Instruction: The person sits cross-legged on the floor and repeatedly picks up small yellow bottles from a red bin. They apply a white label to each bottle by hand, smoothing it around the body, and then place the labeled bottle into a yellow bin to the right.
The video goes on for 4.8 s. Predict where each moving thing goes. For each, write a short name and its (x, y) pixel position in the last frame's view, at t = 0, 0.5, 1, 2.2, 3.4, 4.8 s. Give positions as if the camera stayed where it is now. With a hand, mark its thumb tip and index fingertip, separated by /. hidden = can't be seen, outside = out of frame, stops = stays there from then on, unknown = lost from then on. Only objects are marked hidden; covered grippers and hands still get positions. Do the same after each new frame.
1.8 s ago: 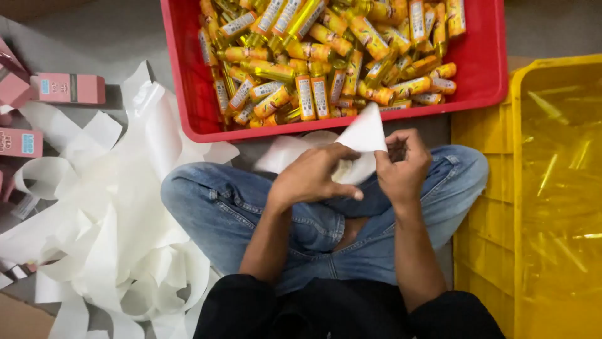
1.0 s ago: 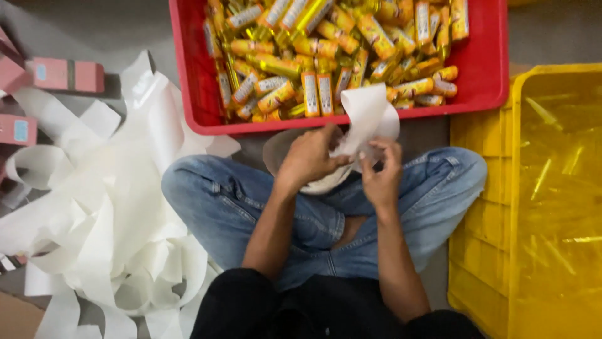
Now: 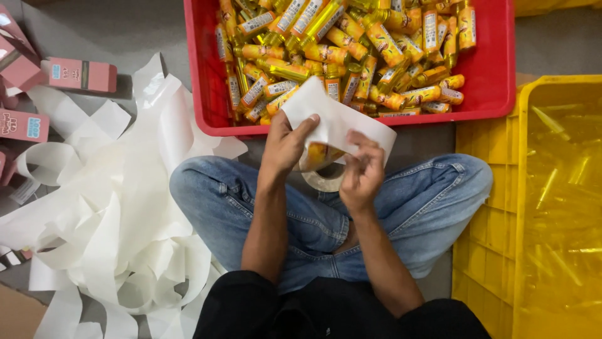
label roll with white backing strip: (326, 149) (335, 152) (341, 152) (347, 160) (336, 178) (336, 178)
small yellow bottle: hidden hidden hidden (520, 139) (336, 128) (329, 130)
orange printed label: (322, 155) (466, 169) hidden outside (401, 159) (367, 150)
left hand: (319, 118)/(318, 115) (331, 148)/(320, 145) (335, 143)/(328, 135) (355, 141)/(354, 116) (370, 166)/(353, 139) (319, 130)/(348, 111)
right hand: (347, 149)/(353, 156) (485, 167)/(514, 144) (556, 153)/outside (515, 144)/outside (397, 167)/(411, 81) (363, 149)/(396, 111)

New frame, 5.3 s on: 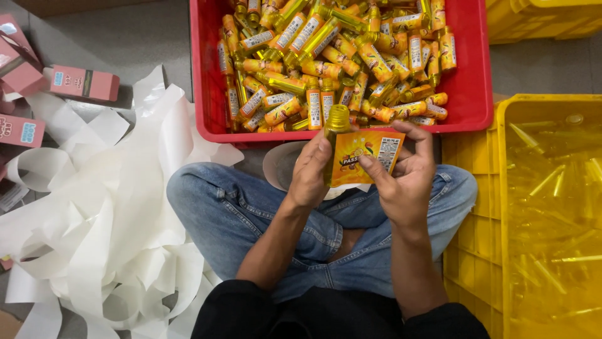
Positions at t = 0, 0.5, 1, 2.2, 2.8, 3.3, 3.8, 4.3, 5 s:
label roll with white backing strip: (334, 191) (334, 191) (334, 191) (334, 191) (334, 191) (334, 191) (334, 191) (320, 189) (327, 191)
small yellow bottle: (333, 141) (334, 143) (330, 145) (394, 38) stops
small yellow bottle: hidden hidden hidden hidden (576, 190) (392, 146) (372, 129) (298, 130) (289, 132)
orange printed label: (367, 157) (358, 160) (344, 157) hidden hidden hidden hidden hidden hidden
left hand: (325, 142)/(350, 122) (336, 154)/(337, 120) (315, 140)/(337, 126) (349, 150)/(351, 107) (348, 143)/(352, 116) (379, 175)/(382, 129) (369, 162)/(367, 119) (309, 144)/(318, 132) (307, 147)/(311, 138)
right hand: (362, 159)/(396, 123) (362, 160)/(407, 132) (350, 157)/(409, 130) (501, 200)/(517, 187) (568, 181)/(575, 190) (381, 158)/(406, 109) (371, 153)/(358, 145) (320, 196)/(322, 192) (329, 270)/(340, 258)

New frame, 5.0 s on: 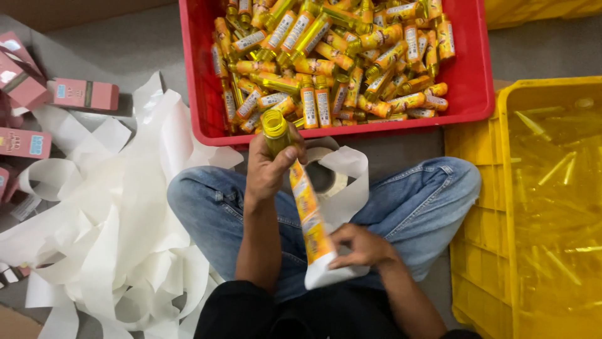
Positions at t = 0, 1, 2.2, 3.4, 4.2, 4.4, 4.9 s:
label roll with white backing strip: (320, 193) (332, 179) (323, 190) stops
small yellow bottle: (278, 137) (311, 142) (296, 149) (329, 138) stops
orange printed label: hidden (359, 134) (402, 166) (368, 154) (362, 153) (361, 151) (350, 148)
left hand: (296, 150)/(301, 142) (339, 166)/(332, 134) (332, 147)/(303, 137) (320, 135)/(343, 118) (318, 135)/(342, 114) (317, 136)/(340, 114) (328, 146)/(333, 107)
right hand: (328, 271)/(339, 259) (353, 170)/(379, 152) (395, 156)/(417, 140) (359, 152)/(383, 118) (355, 150)/(380, 115) (353, 150)/(383, 112) (355, 150)/(404, 113)

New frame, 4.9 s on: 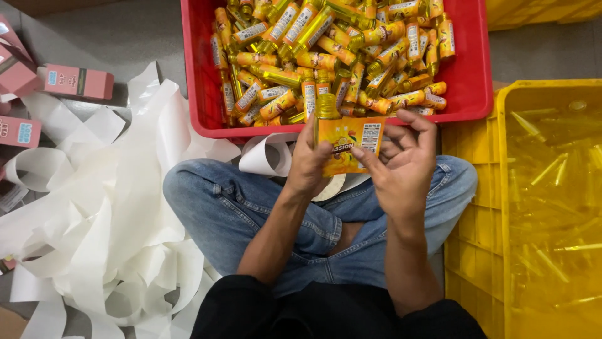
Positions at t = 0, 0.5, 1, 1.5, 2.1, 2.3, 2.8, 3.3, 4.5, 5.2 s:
label roll with white backing strip: (329, 188) (329, 188) (329, 188) (329, 188) (329, 188) (329, 188) (329, 188) (325, 171) stops
small yellow bottle: (327, 134) (330, 136) (323, 130) (297, 67) stops
small yellow bottle: hidden hidden hidden hidden hidden hidden (354, 142) (319, 118) (297, 164) (297, 159)
left hand: (328, 143)/(334, 104) (310, 118)/(341, 113) (312, 111)/(335, 108) (306, 118)/(308, 82) (300, 117)/(302, 97) (303, 116)/(305, 98) (372, 162)/(379, 140) (343, 137)/(334, 126) (320, 144)/(309, 149) (315, 138)/(308, 147)
right hand: (356, 148)/(406, 111) (339, 145)/(392, 117) (335, 160)/(348, 139) (486, 186)/(500, 184) (491, 189)/(500, 179) (492, 201)/(495, 191) (355, 168)/(370, 157) (339, 139)/(345, 138) (342, 118)/(345, 91) (342, 120)/(344, 113)

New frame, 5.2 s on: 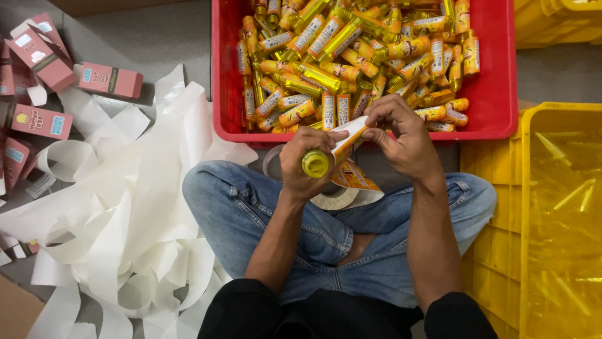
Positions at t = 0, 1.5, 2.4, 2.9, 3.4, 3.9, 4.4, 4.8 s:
small yellow bottle: (315, 164) (347, 149) (342, 142) (336, 142) (341, 143) (345, 145) stops
orange printed label: (348, 141) (380, 166) (381, 159) (377, 158) (377, 156) (370, 159) (362, 157) (350, 155)
left hand: (334, 144)/(327, 153) (378, 179)/(370, 153) (339, 137)/(366, 116) (337, 140)/(365, 121) (337, 134)/(369, 120) (358, 155)/(357, 119) (329, 130)/(359, 134) (329, 127)/(361, 129)
right hand: (362, 128)/(365, 121) (376, 153)/(365, 134) (375, 157)/(404, 127) (373, 156)/(401, 124) (369, 152)/(409, 120) (375, 157)/(423, 128) (360, 154)/(427, 119) (364, 148)/(404, 125)

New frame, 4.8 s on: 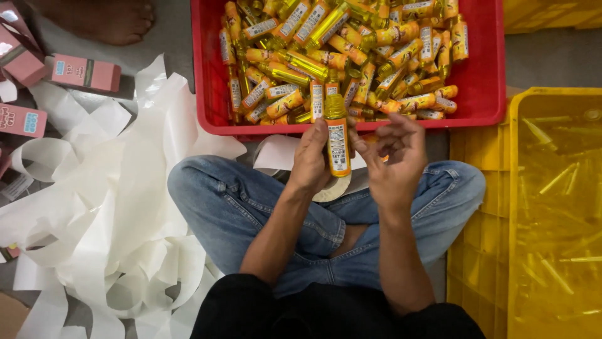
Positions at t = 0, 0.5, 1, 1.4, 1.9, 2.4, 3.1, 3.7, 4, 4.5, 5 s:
label roll with white backing strip: (331, 187) (331, 187) (331, 187) (331, 187) (331, 187) (331, 187) (331, 187) (363, 178) (357, 182) (358, 176) (364, 173)
small yellow bottle: (337, 137) (306, 128) (339, 53) stops
small yellow bottle: hidden hidden hidden hidden hidden (560, 186) (330, 125) (362, 142) (344, 147) (339, 140) (341, 139)
left hand: (317, 119)/(348, 120) (310, 109)/(312, 112) (289, 118)/(281, 79) (298, 127)/(313, 91) (309, 124)/(320, 103) (327, 125)/(334, 106) (339, 127)/(344, 109) (349, 154)/(363, 126) (353, 141)/(353, 135) (364, 144)/(349, 130) (366, 147)/(352, 130)
right hand: (352, 140)/(391, 115) (404, 161)/(417, 150) (539, 205)/(554, 205) (515, 189)/(507, 195) (523, 188)/(513, 195) (541, 195)/(580, 177) (394, 167)/(398, 141) (380, 156)/(386, 161) (367, 148)/(377, 136) (364, 137)/(374, 112) (364, 136)/(369, 120)

